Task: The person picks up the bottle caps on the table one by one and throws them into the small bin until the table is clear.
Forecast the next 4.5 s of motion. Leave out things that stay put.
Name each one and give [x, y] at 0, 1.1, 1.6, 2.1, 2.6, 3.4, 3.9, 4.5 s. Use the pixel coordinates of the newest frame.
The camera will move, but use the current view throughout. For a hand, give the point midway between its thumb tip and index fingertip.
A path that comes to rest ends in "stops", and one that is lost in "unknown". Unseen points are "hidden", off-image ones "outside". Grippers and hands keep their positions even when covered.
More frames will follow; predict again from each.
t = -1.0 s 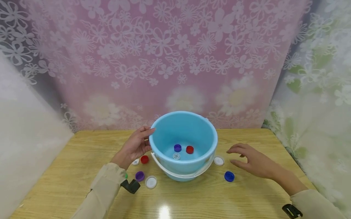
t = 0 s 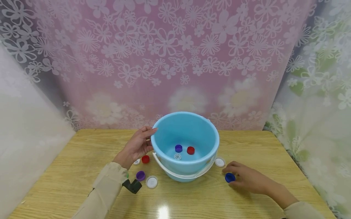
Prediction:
blue bottle cap: [230, 177] [230, 178] [235, 162] [242, 139] [230, 121] [202, 122] [192, 126] [189, 129]
right hand: [228, 178] [229, 179] [235, 162] [241, 139] [230, 122] [202, 123] [192, 126] [189, 131]

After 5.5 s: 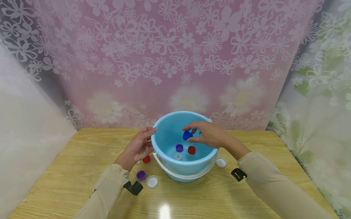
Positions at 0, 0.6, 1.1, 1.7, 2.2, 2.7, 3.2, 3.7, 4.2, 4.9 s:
blue bottle cap: [188, 136] [191, 157] stops
white bottle cap: [221, 162] [221, 162] [221, 162] [221, 162] [221, 162] [222, 162] [222, 161] [224, 157] [231, 142] [234, 118]
right hand: [189, 136] [190, 133] [200, 121] [225, 132] [220, 158] [220, 161] [220, 162] [222, 155] [230, 140] [235, 117]

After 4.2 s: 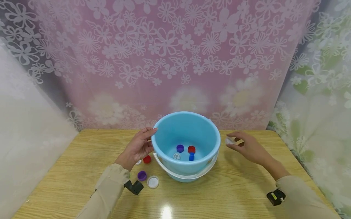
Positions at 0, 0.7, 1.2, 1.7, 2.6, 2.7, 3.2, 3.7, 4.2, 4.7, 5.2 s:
white bottle cap: [230, 141] [233, 117] [219, 110] [204, 114] [193, 125] [192, 126] [189, 131] [188, 132] [186, 138] hidden hidden
right hand: [230, 140] [234, 117] [221, 110] [205, 115] [194, 126] [193, 127] [189, 133] [189, 135] [188, 135] [192, 128] [207, 119]

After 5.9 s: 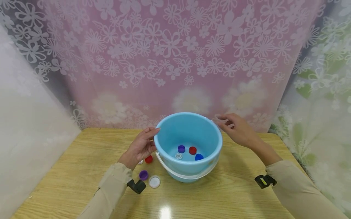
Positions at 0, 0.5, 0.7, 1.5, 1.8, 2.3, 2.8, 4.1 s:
left hand: [162, 129] [162, 129] [162, 129] [162, 130] [162, 130] [162, 130] [163, 130] [127, 152]
right hand: [220, 120] [220, 125] [219, 125] [216, 127] [217, 126] [217, 128] stops

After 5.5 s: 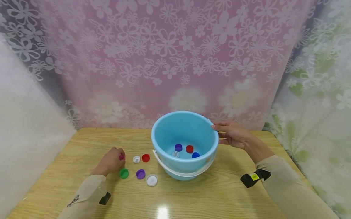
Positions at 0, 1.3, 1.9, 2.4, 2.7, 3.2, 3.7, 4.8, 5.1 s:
pink bottle cap: [122, 157] [128, 127] [155, 121] [171, 128] [175, 131] [178, 135] [182, 152] hidden hidden
left hand: [128, 160] [137, 125] [164, 121] [179, 127] [183, 132] [185, 136] [183, 135] [134, 146] [133, 163]

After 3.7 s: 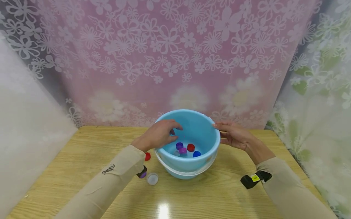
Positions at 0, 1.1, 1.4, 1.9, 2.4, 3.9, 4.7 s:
green bottle cap: [125, 172] [125, 172] [125, 172] [125, 172] [124, 171] [122, 153] [142, 120]
left hand: [184, 134] [135, 145] [134, 161] [132, 169] [131, 172] [130, 153] [151, 121]

